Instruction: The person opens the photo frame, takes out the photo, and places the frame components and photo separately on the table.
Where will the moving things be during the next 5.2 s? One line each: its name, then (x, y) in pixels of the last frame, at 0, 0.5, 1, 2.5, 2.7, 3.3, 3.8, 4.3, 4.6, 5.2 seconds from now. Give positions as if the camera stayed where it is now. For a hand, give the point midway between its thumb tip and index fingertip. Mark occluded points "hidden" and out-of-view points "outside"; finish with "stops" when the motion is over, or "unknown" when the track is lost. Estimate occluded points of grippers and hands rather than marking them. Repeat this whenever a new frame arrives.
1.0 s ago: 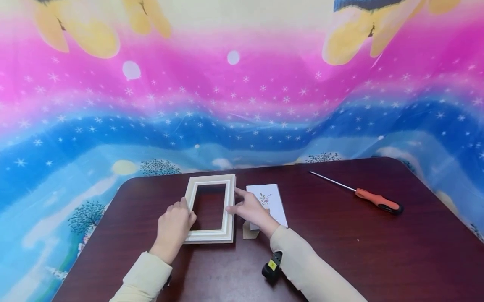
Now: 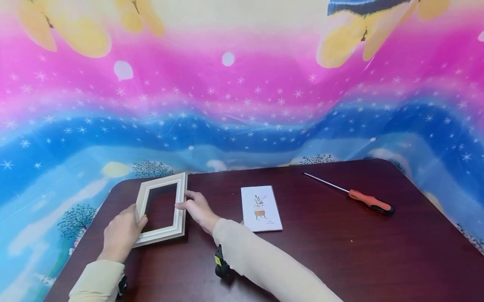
cream picture frame: (160, 209) (147, 210) (149, 214) stops
left hand: (142, 215) (129, 213) (128, 217) (160, 200) (170, 201) (205, 205) (225, 203) (233, 201) (231, 201) (229, 203)
right hand: (180, 198) (165, 202) (163, 208) (181, 193) (190, 191) (228, 189) (249, 196) (268, 196) (273, 197) (269, 220)

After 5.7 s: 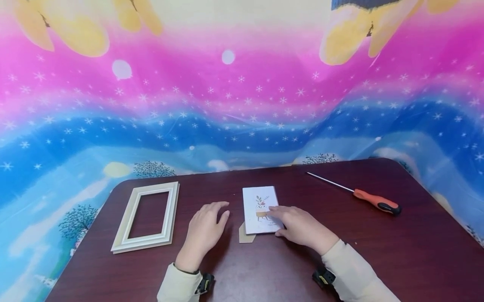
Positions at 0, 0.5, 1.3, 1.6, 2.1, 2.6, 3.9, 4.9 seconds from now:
white photo with plant print: (262, 210) (262, 210) (262, 210) (262, 210) (263, 208) (263, 209) (258, 210) (251, 204)
clear frame pane: (263, 210) (264, 209) (270, 206) (271, 207) (280, 204) stops
left hand: (231, 209) (231, 209) (231, 209) (231, 210) (230, 209) (230, 209) (227, 209) (218, 206)
right hand: (272, 224) (275, 223) (284, 221) (277, 220) (252, 228) (253, 230) (247, 229) (265, 190)

